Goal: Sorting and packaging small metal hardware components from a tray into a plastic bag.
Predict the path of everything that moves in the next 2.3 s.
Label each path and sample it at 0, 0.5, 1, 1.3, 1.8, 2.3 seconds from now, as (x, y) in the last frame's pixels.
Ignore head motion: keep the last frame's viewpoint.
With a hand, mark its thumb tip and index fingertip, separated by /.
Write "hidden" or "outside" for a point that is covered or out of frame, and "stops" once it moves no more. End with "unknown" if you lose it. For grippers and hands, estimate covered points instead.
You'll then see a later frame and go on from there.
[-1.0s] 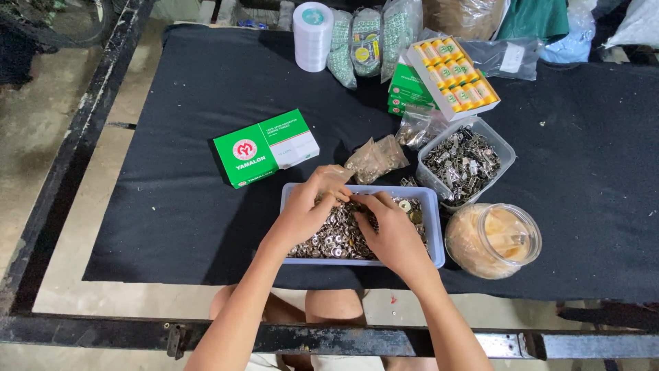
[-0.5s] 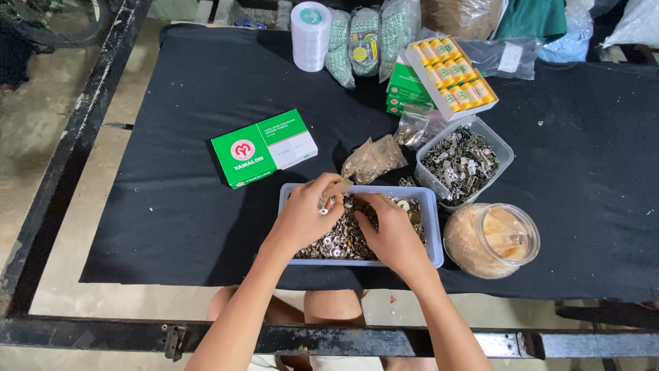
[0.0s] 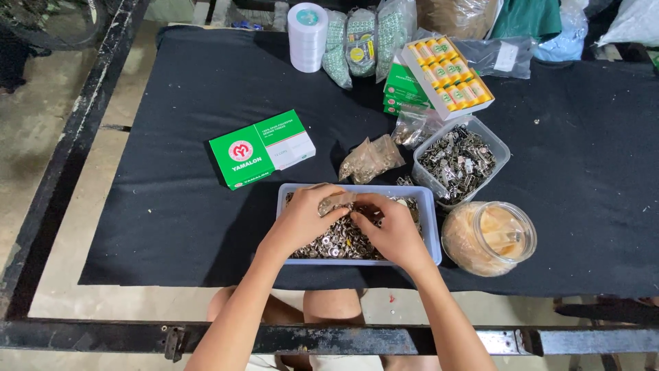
right hand: (355, 211)/(353, 197) (361, 209)/(354, 197) (364, 208)/(357, 196) (363, 208)/(355, 195) (358, 212)/(357, 195) (366, 203)/(370, 190)

